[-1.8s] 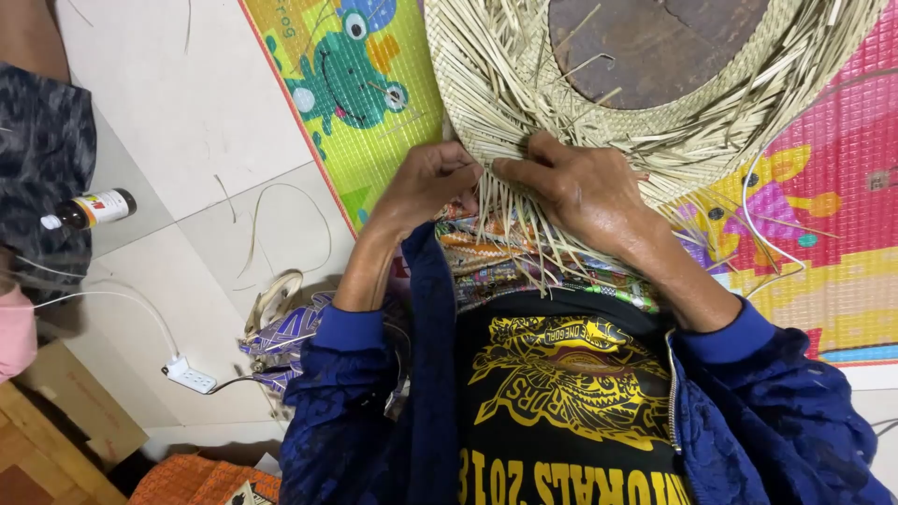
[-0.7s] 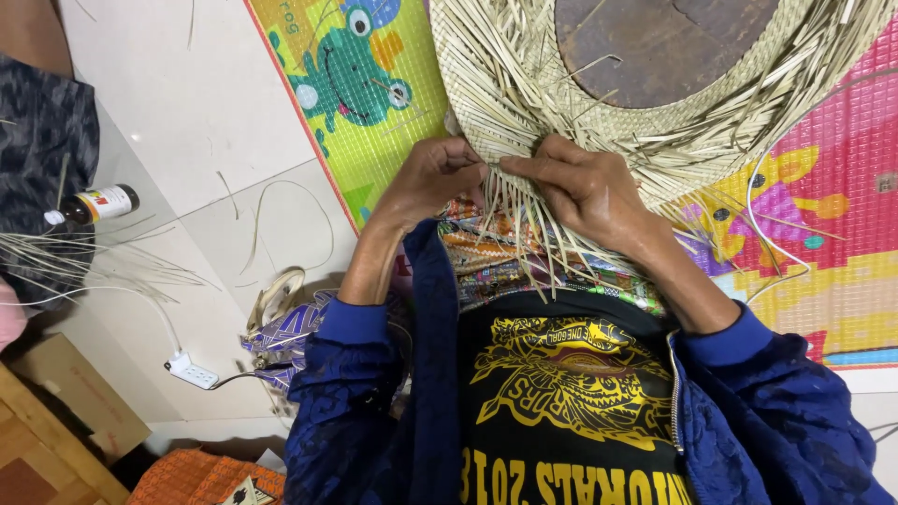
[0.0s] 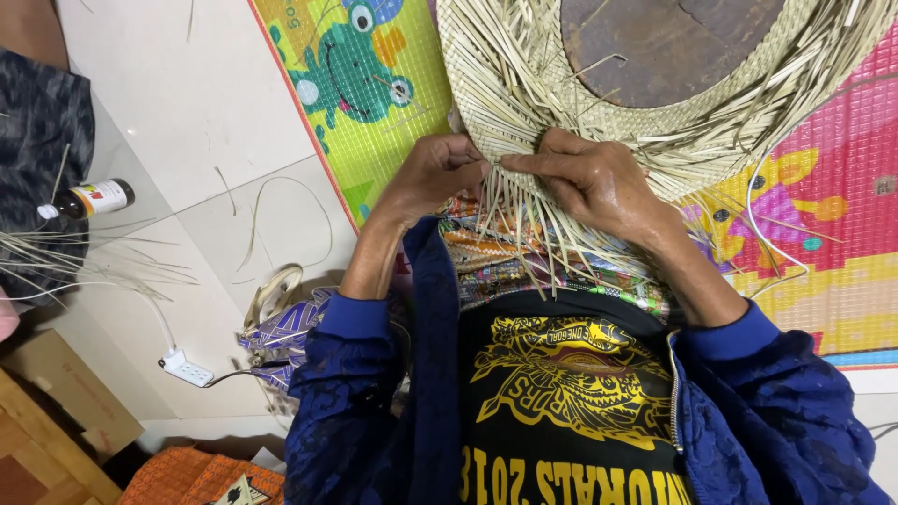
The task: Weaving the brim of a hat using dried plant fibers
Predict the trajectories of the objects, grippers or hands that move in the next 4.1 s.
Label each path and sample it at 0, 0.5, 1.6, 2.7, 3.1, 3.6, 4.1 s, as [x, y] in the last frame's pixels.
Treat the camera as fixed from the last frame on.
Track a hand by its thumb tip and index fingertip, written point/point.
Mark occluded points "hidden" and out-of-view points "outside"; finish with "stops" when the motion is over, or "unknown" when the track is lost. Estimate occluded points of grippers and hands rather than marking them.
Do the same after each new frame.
left hand: [488, 167]/[492, 173] [489, 167]/[492, 170] [495, 153]/[487, 172] [499, 168]/[496, 172] [531, 178]/[525, 178] [490, 207]/[495, 198] [485, 186]/[485, 178]
right hand: [550, 166]/[509, 168] [546, 168]/[517, 168] [531, 164]/[523, 168] [530, 167]/[530, 164] [530, 168]/[534, 164] [529, 170]/[528, 167] [528, 170]/[525, 165]

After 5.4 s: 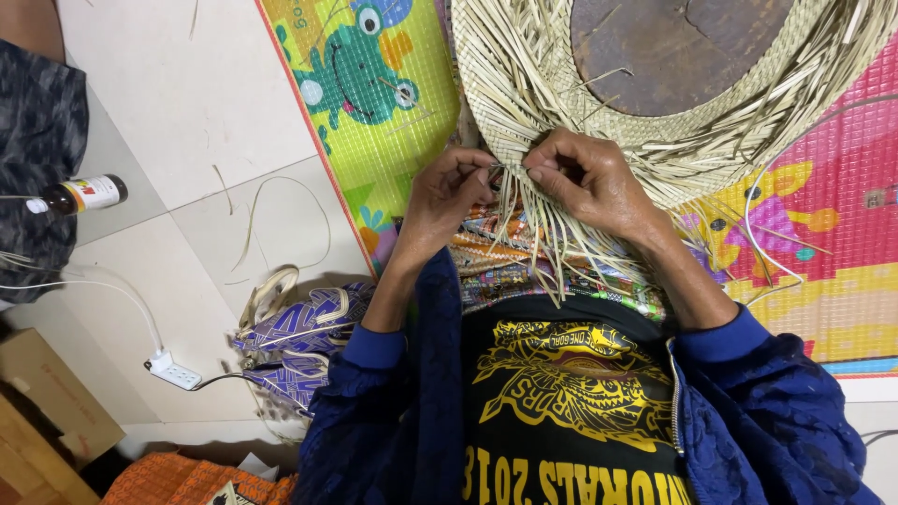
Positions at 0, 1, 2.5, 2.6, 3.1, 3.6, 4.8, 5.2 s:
left hand: [484, 173]/[490, 161] [488, 173]/[489, 159] [503, 157]/[492, 177] [499, 154]/[491, 174] stops
right hand: [534, 176]/[531, 171] [533, 176]/[530, 171] [564, 173]/[516, 158] [574, 173]/[522, 158] [680, 191]/[643, 162] [572, 176]/[543, 170] [559, 168]/[523, 168] [560, 172]/[524, 170]

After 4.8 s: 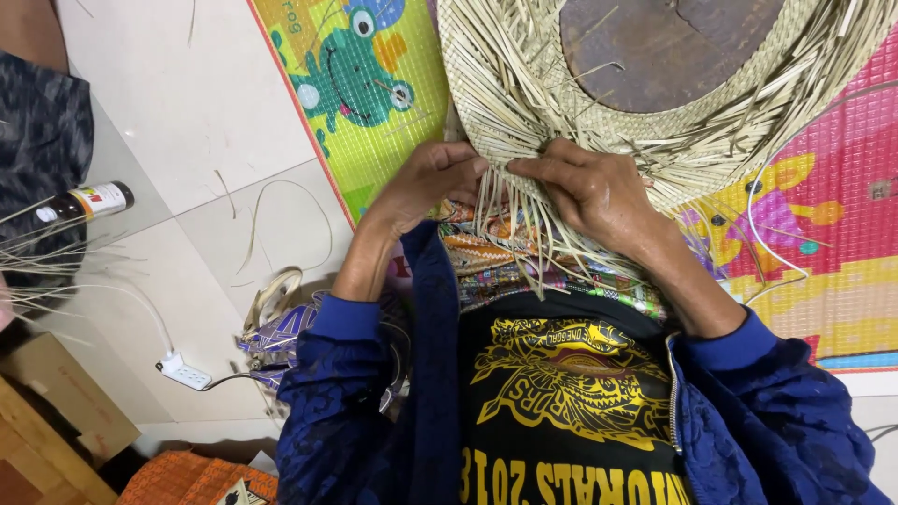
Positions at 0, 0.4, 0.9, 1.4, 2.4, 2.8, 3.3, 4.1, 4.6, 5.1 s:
left hand: [483, 164]/[482, 177] [487, 161]/[484, 174] [485, 158]/[482, 172] [491, 157]/[486, 171] [464, 151]/[477, 152] [457, 188]/[467, 186] [459, 204]/[460, 188] [470, 161]/[474, 154] [452, 148]/[465, 148] [474, 165]/[482, 151]
right hand: [551, 170]/[516, 170] [553, 174]/[517, 172] [541, 174]/[508, 174] [535, 167]/[509, 173] [506, 160]/[503, 158] [509, 156]/[506, 152] [516, 164]/[513, 155] [511, 164]/[504, 150] [514, 166]/[508, 154] [522, 169]/[519, 161]

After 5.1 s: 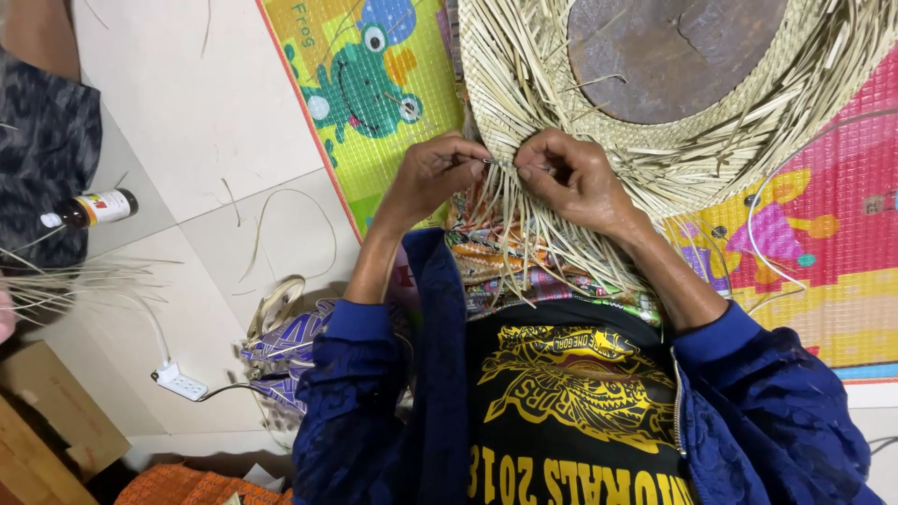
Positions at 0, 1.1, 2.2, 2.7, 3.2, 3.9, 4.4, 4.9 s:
left hand: [479, 169]/[487, 156] [491, 157]/[493, 150] [438, 172]/[420, 191] [496, 158]/[506, 152] [493, 189]/[494, 176] [492, 168]/[489, 163] [489, 163]/[491, 156] [488, 166]/[487, 165]

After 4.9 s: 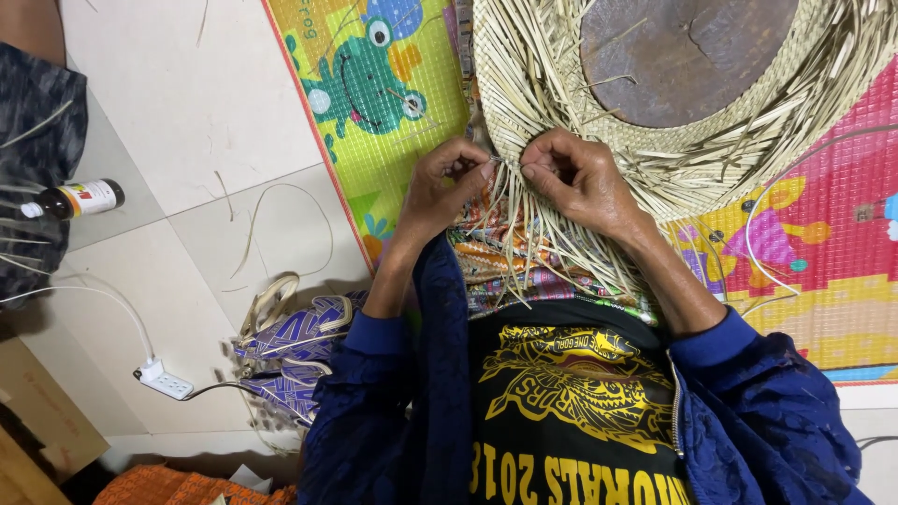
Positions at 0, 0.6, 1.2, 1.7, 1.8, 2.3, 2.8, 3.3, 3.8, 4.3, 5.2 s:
left hand: [490, 165]/[489, 165] [491, 165]/[490, 165] [495, 156]/[492, 159] [496, 167]/[494, 163] [495, 167]/[489, 160] [502, 156]/[492, 164] [501, 154]/[492, 166] [504, 153]/[492, 155] [505, 160]/[496, 158] [507, 174]/[497, 173] [506, 172]/[496, 170]
right hand: [528, 172]/[527, 165] [528, 172]/[527, 165] [524, 175]/[523, 165] [540, 171]/[522, 159] [546, 174]/[522, 159] [555, 179]/[518, 157] [618, 192]/[573, 167] [562, 181]/[533, 174] [550, 176]/[532, 174] [569, 176]/[541, 176] [551, 181]/[529, 183]

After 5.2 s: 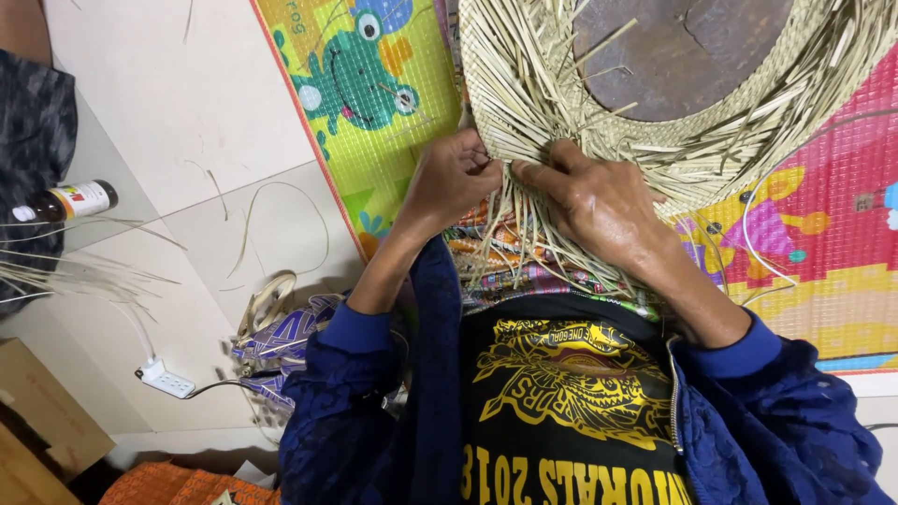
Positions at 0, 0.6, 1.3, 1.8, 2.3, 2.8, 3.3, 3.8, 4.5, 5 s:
left hand: [501, 168]/[491, 167] [493, 167]/[493, 171] [493, 164]/[489, 170] [489, 166]/[490, 175] [491, 158]/[497, 163] [497, 147]/[489, 160] [499, 216]/[492, 227] [456, 170]/[469, 147] [470, 197]/[470, 200] [491, 172]/[497, 165]
right hand: [545, 178]/[524, 180] [554, 171]/[527, 170] [538, 165]/[521, 169] [540, 173]/[518, 169] [548, 172]/[522, 159] [548, 165]/[521, 163] [534, 166]/[521, 156] [530, 178]/[529, 166] stops

